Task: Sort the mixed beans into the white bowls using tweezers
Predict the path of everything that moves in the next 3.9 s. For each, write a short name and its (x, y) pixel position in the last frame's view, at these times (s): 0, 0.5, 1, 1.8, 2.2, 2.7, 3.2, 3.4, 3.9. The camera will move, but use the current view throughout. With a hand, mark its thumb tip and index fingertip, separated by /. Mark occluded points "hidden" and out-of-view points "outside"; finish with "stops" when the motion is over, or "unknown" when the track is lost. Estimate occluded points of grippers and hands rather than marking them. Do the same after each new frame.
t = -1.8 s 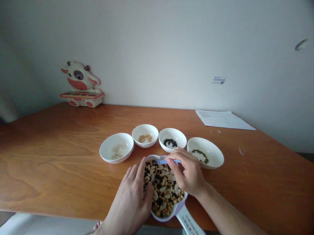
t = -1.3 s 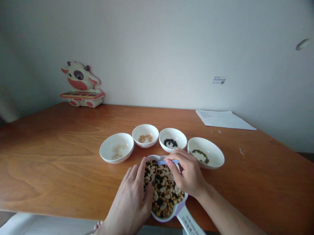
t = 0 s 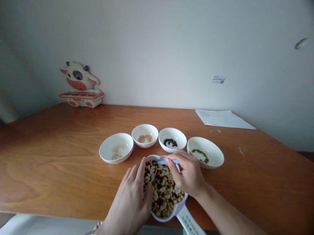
light blue tweezers: (167, 163) (167, 164) (167, 163) (167, 163) (167, 162) (167, 162) (164, 164) (163, 165) (165, 170)
right hand: (169, 159)/(165, 164) (168, 161)/(165, 166) (169, 161)/(163, 163) (169, 160)/(163, 157) (168, 159)/(162, 154) (168, 159)/(163, 156) (163, 163)/(158, 161) (160, 165)/(156, 161) (158, 170)/(153, 169)

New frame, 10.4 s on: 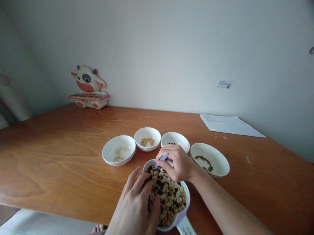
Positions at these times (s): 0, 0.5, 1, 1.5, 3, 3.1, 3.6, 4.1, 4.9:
light blue tweezers: (161, 161) (161, 161) (160, 161) (161, 161) (160, 162) (160, 161) (164, 152) (167, 142) (165, 142)
right hand: (158, 162)/(158, 165) (158, 162)/(157, 166) (157, 163)/(156, 167) (158, 162)/(157, 166) (157, 164)/(155, 167) (157, 164)/(155, 167) (162, 152)/(158, 155) (164, 141)/(160, 141) (163, 142)/(159, 142)

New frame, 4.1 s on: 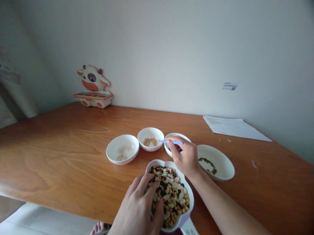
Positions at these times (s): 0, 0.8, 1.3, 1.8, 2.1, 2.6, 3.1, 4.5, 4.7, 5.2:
light blue tweezers: (171, 142) (169, 143) (168, 153) (166, 157) (167, 156) (166, 155) (165, 156) (165, 156) (166, 155) (172, 148)
right hand: (169, 142)/(165, 141) (167, 142)/(163, 142) (165, 152)/(164, 160) (163, 156)/(162, 164) (164, 154)/(165, 163) (163, 155)/(164, 163) (162, 157)/(163, 164) (162, 156)/(163, 164) (163, 155)/(163, 162) (171, 146)/(168, 150)

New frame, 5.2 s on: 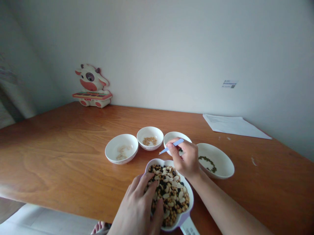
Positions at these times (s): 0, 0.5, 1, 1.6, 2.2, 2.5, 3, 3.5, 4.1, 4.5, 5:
light blue tweezers: (172, 146) (168, 139) (166, 140) (165, 152) (161, 155) (160, 156) (159, 156) (160, 156) (163, 153) (169, 146) (166, 140)
right hand: (170, 144)/(167, 148) (167, 138)/(163, 140) (164, 139)/(160, 139) (162, 151)/(163, 159) (159, 155)/(159, 162) (158, 156)/(158, 163) (157, 157)/(158, 163) (158, 157)/(157, 163) (160, 152)/(160, 160) (168, 144)/(164, 149) (165, 140)/(160, 141)

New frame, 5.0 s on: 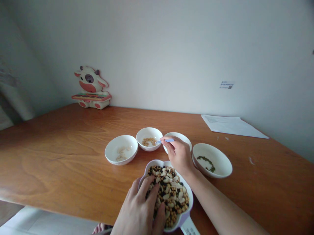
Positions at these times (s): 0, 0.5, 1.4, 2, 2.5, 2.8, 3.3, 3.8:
light blue tweezers: (165, 141) (165, 142) (166, 151) (160, 155) stops
right hand: (164, 140)/(159, 141) (163, 141)/(158, 142) (164, 150)/(164, 157) (158, 155)/(159, 162) (159, 155)/(160, 162) (158, 155)/(159, 162) (158, 154)/(158, 161) (157, 155)/(157, 161)

